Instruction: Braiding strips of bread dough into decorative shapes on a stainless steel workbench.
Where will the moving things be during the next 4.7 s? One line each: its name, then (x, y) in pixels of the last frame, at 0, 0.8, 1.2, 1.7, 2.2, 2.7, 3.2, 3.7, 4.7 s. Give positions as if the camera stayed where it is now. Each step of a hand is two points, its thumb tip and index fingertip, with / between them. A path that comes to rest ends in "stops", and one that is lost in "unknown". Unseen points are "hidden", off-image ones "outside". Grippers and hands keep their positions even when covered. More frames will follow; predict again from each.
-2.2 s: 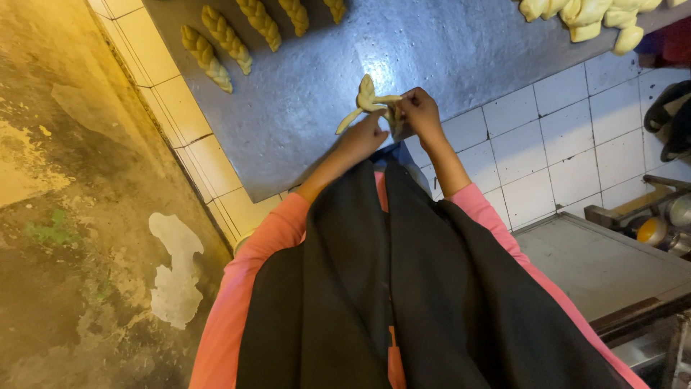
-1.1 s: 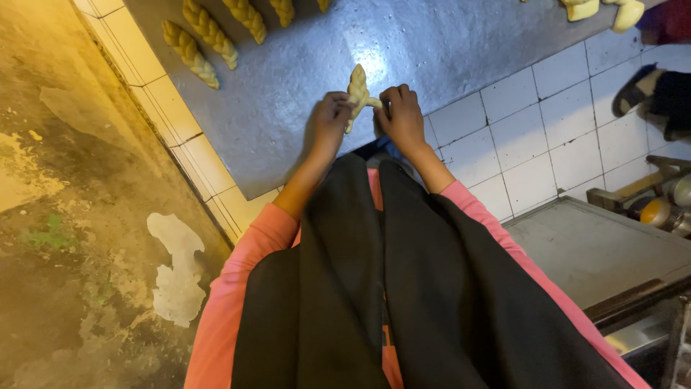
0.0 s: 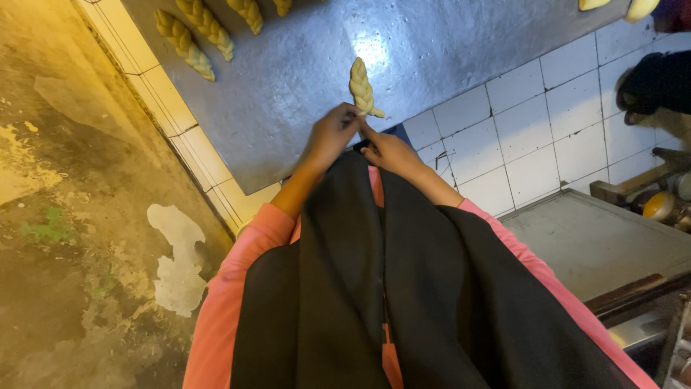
braided dough loaf: (361, 88) (366, 86) (364, 90) (366, 90) (369, 94) (366, 88) (338, 92) outside outside
left hand: (359, 118)/(355, 113) (370, 144)/(375, 128) (361, 124)/(360, 115) (365, 139)/(374, 121) (365, 144)/(363, 139) (347, 89)/(349, 77) (357, 73)/(353, 69) outside (345, 11)/outside
right hand: (363, 152)/(358, 120) (377, 116)/(381, 112) (376, 131)/(374, 123) (385, 131)/(385, 123) (379, 135)/(379, 129) (372, 136)/(369, 125) (343, 131)/(367, 115) (359, 22)/(369, 14) (365, 10)/outside

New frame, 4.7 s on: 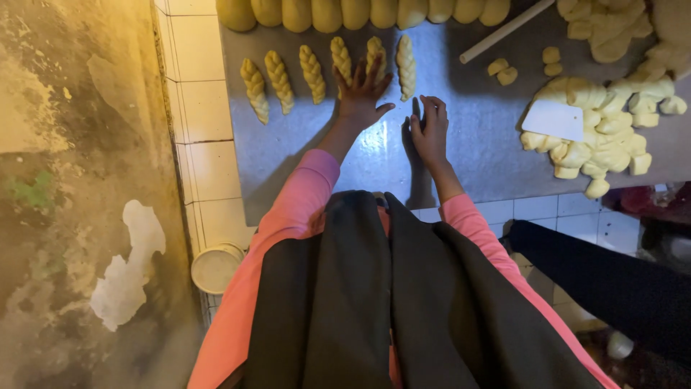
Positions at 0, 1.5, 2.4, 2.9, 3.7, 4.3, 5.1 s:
small dough piece: (507, 76) (506, 68) (477, 143) hidden hidden hidden hidden
small dough piece: (497, 67) (498, 83) (367, 127) (344, 138) stops
left hand: (395, 108)/(390, 73) (390, 103)/(389, 74) (367, 131)/(363, 119) (344, 161)/(324, 138) (441, 171)/(441, 141) (453, 148)/(452, 111) (414, 118)/(419, 96)
right hand: (414, 116)/(421, 96) (503, 66)/(508, 57) (454, 137)/(456, 133) (382, 124)/(396, 88) (391, 182)/(395, 157) (391, 171)/(421, 128) (418, 103)/(439, 80)

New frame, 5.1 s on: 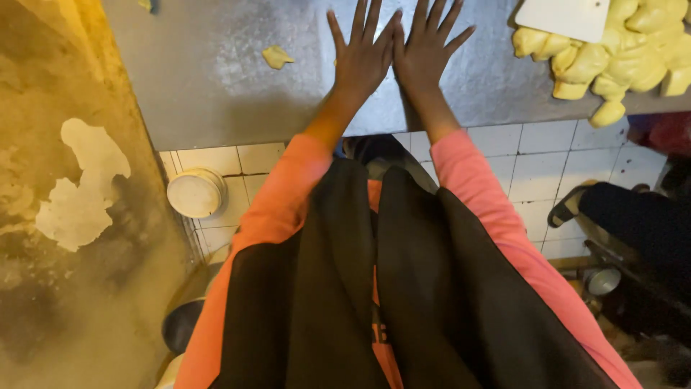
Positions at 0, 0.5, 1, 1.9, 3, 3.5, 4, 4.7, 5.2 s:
small dough piece: hidden (404, 81) (353, 83) (339, 88) stops
small dough piece: (278, 57) (278, 57) (278, 57) (292, 56) hidden hidden hidden (423, 60) (373, 58)
left hand: (392, 42)/(397, 12) (378, 106)/(385, 74) (344, 107)/(347, 96) (293, 66)/(282, 33) (339, 127)/(330, 98) (423, 86)/(442, 36) (439, 87)/(450, 54) (403, 91)/(412, 42) (359, 46)/(363, 39)
right hand: (395, 21)/outside (412, 89)/(419, 63) (368, 55)/(361, 48) (379, 54)/(380, 10) outside (384, 64)/(413, 16) (389, 114)/(427, 68) (406, 94)/(428, 59) (392, 87)/(395, 81)

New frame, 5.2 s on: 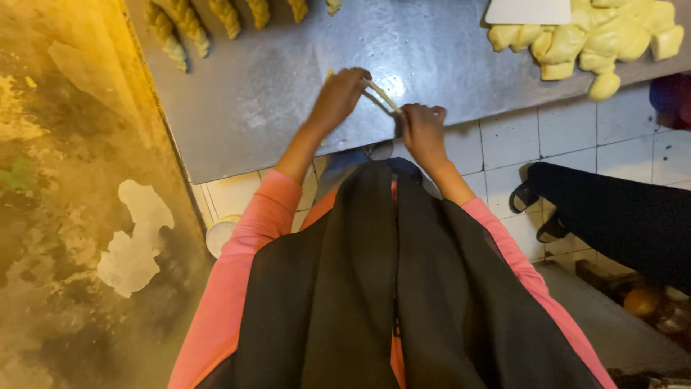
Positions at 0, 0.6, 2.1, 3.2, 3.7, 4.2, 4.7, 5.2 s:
small dough piece: (381, 94) (362, 94) hidden (332, 124) stops
white plastic dough scraper: (528, 11) (528, 11) (552, 22) (484, 26) (415, 54) (433, 48) (487, 36) (602, 146)
dough chunk: hidden hidden outside (405, 75) (406, 78) (431, 58) (421, 51) (482, 55)
rounded dough lump: (605, 85) (605, 85) (605, 85) (605, 85) (605, 85) (605, 85) (605, 85) (631, 119)
left hand: (368, 87)/(370, 81) (358, 75)/(356, 65) outside (408, 85)/(401, 72) (412, 79)/(408, 67) (424, 81)/(423, 64) (422, 44)/(427, 37) (488, 37)/(487, 2)
right hand: (401, 114)/(403, 109) (385, 119)/(390, 106) (544, 48)/(579, 0) (487, 44)/(501, 23) (422, 78)/(427, 33) (437, 76)/(432, 30) (485, 60)/(498, 30) (630, 129)/(613, 129)

